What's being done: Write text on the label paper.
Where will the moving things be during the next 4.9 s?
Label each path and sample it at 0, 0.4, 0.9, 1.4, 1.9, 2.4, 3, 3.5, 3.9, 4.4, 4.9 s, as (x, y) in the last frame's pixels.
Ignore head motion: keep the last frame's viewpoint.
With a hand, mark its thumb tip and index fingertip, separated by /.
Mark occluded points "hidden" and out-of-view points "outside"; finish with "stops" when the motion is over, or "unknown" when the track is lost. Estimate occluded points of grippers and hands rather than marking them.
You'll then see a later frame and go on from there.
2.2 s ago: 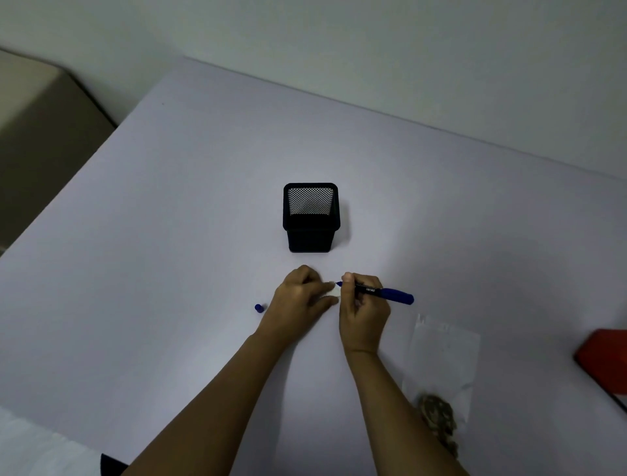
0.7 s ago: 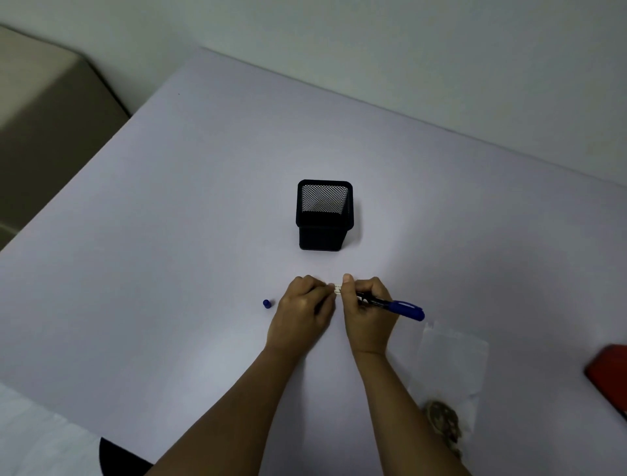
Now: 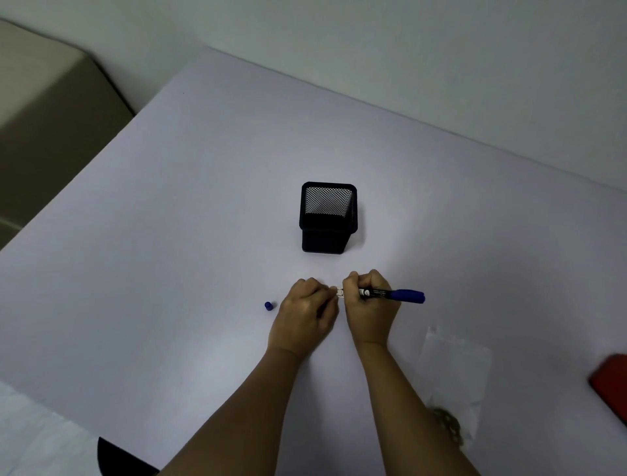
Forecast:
blue and black marker pen: (386, 294) (380, 294) (379, 294) (377, 298) (380, 295) (377, 295) (376, 296) (380, 297) (374, 295) stops

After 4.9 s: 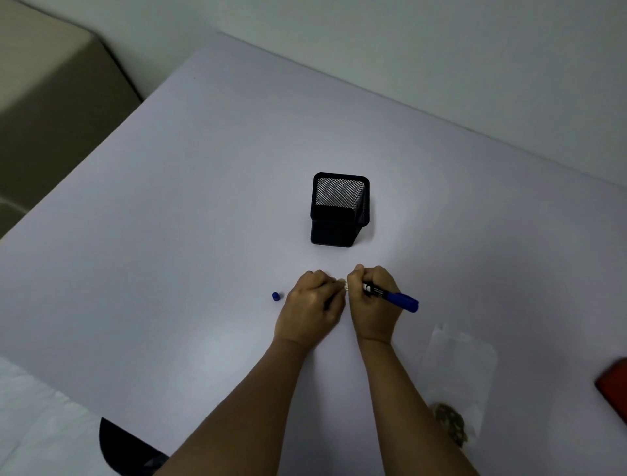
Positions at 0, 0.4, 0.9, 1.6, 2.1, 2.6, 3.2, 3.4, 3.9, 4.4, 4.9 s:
blue and black marker pen: (384, 294) (388, 293) (394, 291) (383, 291) (403, 288) (439, 305) (459, 356) (457, 357) (459, 366) (429, 331) (389, 195)
small blue marker cap: (276, 295) (276, 295) (276, 295) (276, 295) (276, 295) (276, 295) (291, 294) (298, 294) (375, 350) (363, 329) (341, 216)
left hand: (340, 291)/(339, 286) (340, 291)/(340, 286) (340, 291)/(339, 285) (340, 289)/(339, 287) (339, 290)/(339, 283) (338, 287)/(339, 284) (271, 305)/(279, 288) (299, 295)/(299, 280) (360, 343)/(377, 336) (350, 317)/(364, 317) (311, 180)/(301, 169)
right hand: (360, 266)/(358, 286) (364, 266)/(359, 284) (370, 266)/(364, 286) (358, 267)/(356, 287) (375, 263)/(368, 282) (438, 276)/(414, 287) (434, 326)/(433, 338) (438, 330)/(426, 340) (427, 343)/(406, 350) (378, 318)/(372, 322) (422, 159)/(418, 157)

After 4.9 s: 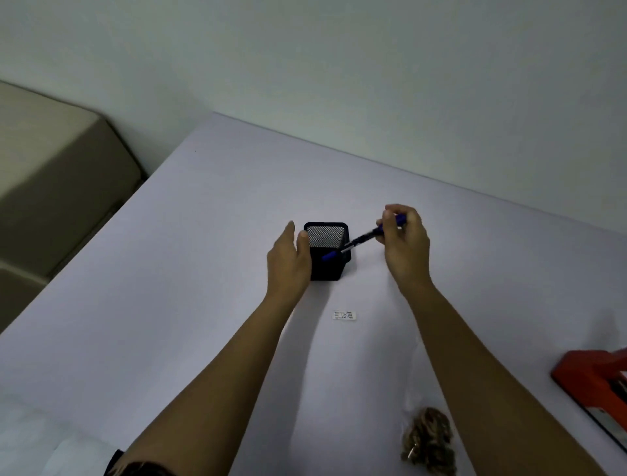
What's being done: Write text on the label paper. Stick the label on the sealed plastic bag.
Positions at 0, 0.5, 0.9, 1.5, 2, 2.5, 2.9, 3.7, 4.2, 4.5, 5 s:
blue and black marker pen: (364, 238) (330, 245) stops
left hand: (304, 231)/(295, 222) (305, 234)/(312, 233) (294, 251)/(287, 239) (329, 335)/(327, 319) (330, 333)/(329, 319) (332, 324)/(331, 318) (329, 318)/(329, 314) (332, 319)/(332, 306) (336, 330)/(333, 329) (334, 329)/(335, 324) (335, 320)/(333, 306)
right hand: (384, 210)/(382, 209) (327, 224)/(331, 220) (371, 239)/(382, 230) (352, 323)/(359, 310) (346, 315)/(355, 305) (352, 319)/(354, 311) (351, 319)/(351, 307) (351, 318)/(352, 306) (353, 319)/(355, 320) (348, 325)/(354, 307) (348, 322)/(351, 323)

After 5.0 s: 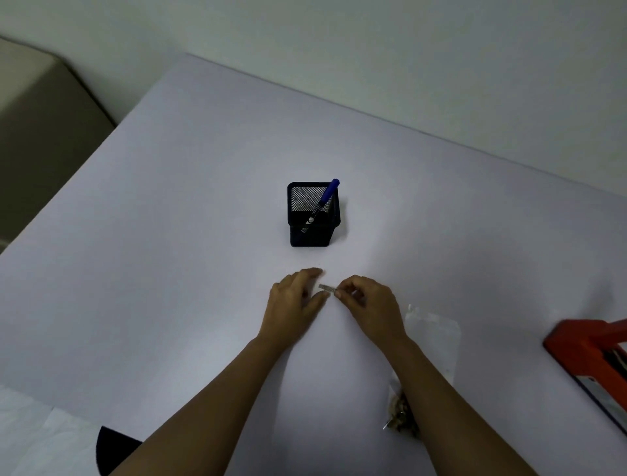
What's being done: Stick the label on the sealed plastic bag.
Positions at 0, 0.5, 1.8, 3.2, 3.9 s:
small white sticker label: (329, 289) (403, 284) hidden outside (522, 454)
left hand: (323, 289)/(321, 274) (384, 284)/(396, 271) unknown
right hand: (337, 291)/(340, 292) (424, 291)/(421, 274) unknown

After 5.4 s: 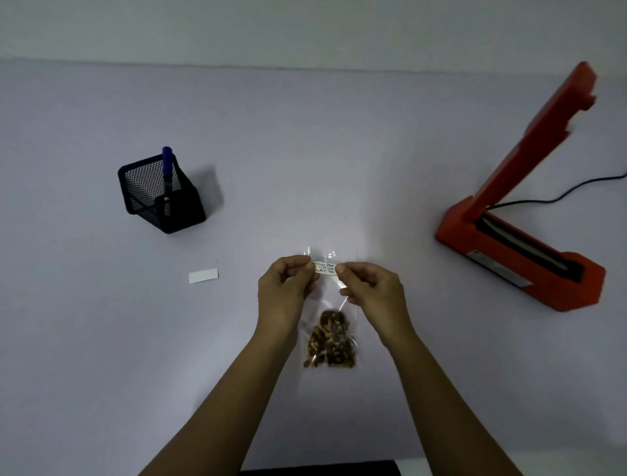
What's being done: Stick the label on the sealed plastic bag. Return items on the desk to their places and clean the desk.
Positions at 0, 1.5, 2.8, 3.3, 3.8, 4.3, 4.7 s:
small white sticker label: (325, 268) (331, 276) (331, 276) (331, 276) (326, 268) (311, 118) (311, 84)
clear plastic bag with brown contents: (330, 311) (330, 311) (330, 311) (330, 311) (328, 302) (313, 153) (313, 114)
left hand: (309, 267)/(312, 261) (315, 285)/(312, 264) (311, 295)/(318, 273) (317, 282)/(314, 260) (320, 306)/(301, 282) (289, 159)/(282, 132) (288, 111)/(285, 95)
right hand: (338, 267)/(338, 266) (348, 284)/(348, 271) (352, 290)/(341, 268) (351, 288)/(346, 264) (330, 327)/(354, 286) (317, 172)/(341, 141) (316, 117)/(335, 102)

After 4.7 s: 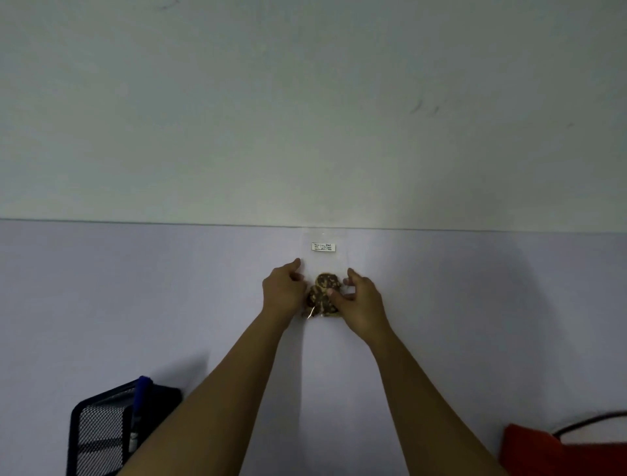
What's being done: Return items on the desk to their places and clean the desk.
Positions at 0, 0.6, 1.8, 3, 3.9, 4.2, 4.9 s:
blue and black marker pen: (137, 414) (137, 414) (251, 261) (277, 222) (277, 222) (277, 222) hidden
black mesh pen holder: (116, 424) (116, 424) (247, 280) (270, 233) (270, 233) (270, 233) hidden
left hand: (298, 282)/(295, 259) (285, 280)/(279, 265) (266, 272)/(211, 237) (197, 412)/(188, 389) outside outside outside
right hand: (329, 291)/(350, 268) (314, 299)/(328, 272) (278, 369)/(304, 329) (248, 471)/(277, 409) outside outside outside

